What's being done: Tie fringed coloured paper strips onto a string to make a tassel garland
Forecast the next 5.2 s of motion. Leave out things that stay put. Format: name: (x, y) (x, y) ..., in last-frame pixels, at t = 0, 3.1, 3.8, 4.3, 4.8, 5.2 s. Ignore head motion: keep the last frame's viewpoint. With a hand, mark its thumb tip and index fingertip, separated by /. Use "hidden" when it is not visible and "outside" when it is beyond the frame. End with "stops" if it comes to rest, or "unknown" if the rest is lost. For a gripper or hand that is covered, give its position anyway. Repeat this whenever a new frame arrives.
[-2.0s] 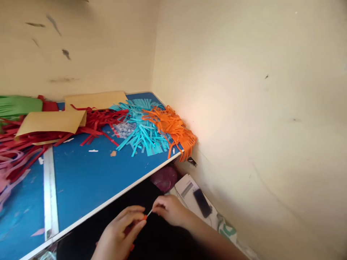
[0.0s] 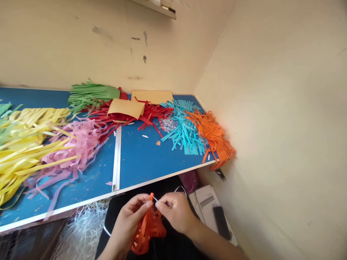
white string: (156, 200) (183, 153) stops
light blue fringed paper strip: hidden (182, 102) (181, 107) (186, 109) (195, 82) (152, 125)
right hand: (158, 202)/(157, 213) (183, 116)/(180, 116) (183, 118)/(182, 119) (192, 107)/(191, 107) (201, 70)/(201, 73) (150, 112)/(148, 115)

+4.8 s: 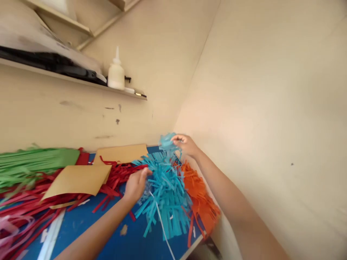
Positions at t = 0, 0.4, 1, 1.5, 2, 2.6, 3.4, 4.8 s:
light blue fringed paper strip: (169, 144) (117, 219) outside outside outside outside outside outside
left hand: (151, 170)/(152, 174) (101, 218)/(105, 210) (77, 254)/(84, 235) outside unknown
right hand: (173, 138)/(173, 139) (117, 199)/(113, 204) (85, 247)/(79, 249) outside (64, 258)/outside outside outside outside

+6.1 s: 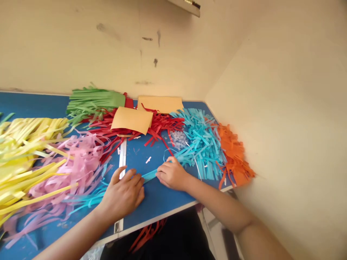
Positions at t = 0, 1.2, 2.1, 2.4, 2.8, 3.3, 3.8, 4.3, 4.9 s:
light blue fringed paper strip: (150, 176) (150, 179) (148, 178) (149, 182) (150, 180) (156, 178) (158, 239) (158, 248) (154, 244)
left hand: (144, 184)/(145, 183) (139, 178)/(134, 184) (139, 183)/(145, 183) (128, 191)/(134, 190) (136, 185)/(132, 186) (153, 180)/(154, 178) (145, 221)/(157, 216) (157, 216)/(161, 212) (159, 214)/(158, 217)
right hand: (158, 178)/(159, 178) (162, 173)/(165, 174) (152, 178)/(154, 179) (162, 177)/(164, 177) (164, 174)/(165, 173) (159, 172)/(161, 175) (155, 224)/(155, 218) (158, 211)/(156, 203) (164, 208)/(164, 210)

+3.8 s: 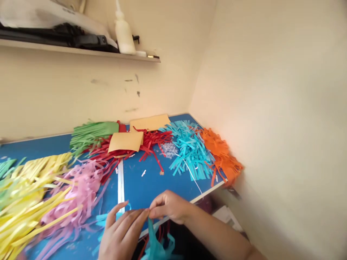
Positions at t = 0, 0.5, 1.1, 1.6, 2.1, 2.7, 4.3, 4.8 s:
white string: (194, 180) (194, 180) (194, 180) (194, 180) (194, 180) (194, 180) (196, 183) (154, 203)
light blue fringed paper strip: (151, 230) (151, 236) (147, 233) (142, 224) (146, 235) (150, 236) hidden (146, 235)
left hand: (140, 218)/(149, 212) (148, 211)/(152, 208) (150, 209)/(151, 214) (140, 201)/(144, 212) (148, 203)/(149, 204) (153, 207)/(155, 207) unknown
right hand: (145, 215)/(149, 215) (149, 207)/(148, 202) (153, 203)/(154, 205) (158, 161)/(155, 160) (151, 201)/(154, 195) (156, 204)/(156, 201) (176, 152)/(176, 154) (157, 198)/(159, 203)

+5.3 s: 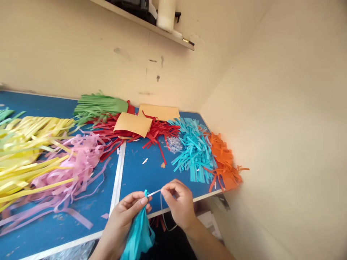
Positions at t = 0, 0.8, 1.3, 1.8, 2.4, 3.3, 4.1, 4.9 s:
white string: (155, 193) (155, 199) (205, 182) (216, 167) stops
light blue fringed paper strip: (139, 231) (144, 249) hidden hidden hidden hidden hidden hidden
folded tan paper sheet: (133, 124) (133, 124) (133, 124) (136, 118) (123, 104) stops
red fringed paper strip: hidden hidden hidden (141, 120) (141, 120) (134, 119) (135, 117) (135, 122)
left hand: (149, 199)/(145, 197) (156, 208)/(156, 207) unknown
right hand: (164, 188)/(162, 195) (154, 201)/(153, 207) (232, 138)/(234, 136) (152, 131)/(151, 133) (147, 130)/(151, 131) (140, 140)/(139, 136) (142, 127)/(150, 136) (140, 137)/(141, 137)

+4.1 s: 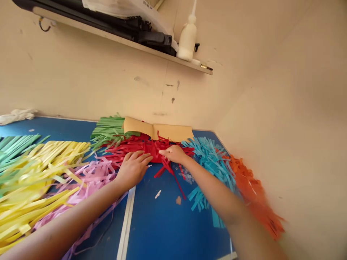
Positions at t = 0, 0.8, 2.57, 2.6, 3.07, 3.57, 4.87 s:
red fringed paper strip: (155, 153) (153, 156) outside outside outside outside (182, 246)
left hand: (148, 165)/(153, 160) (153, 174)/(156, 170) outside outside outside/(159, 252) outside (161, 243)/(157, 242)
right hand: (157, 153)/(165, 163) (154, 161)/(154, 162) outside outside outside (208, 211)/(207, 199) (177, 235)/(179, 241)

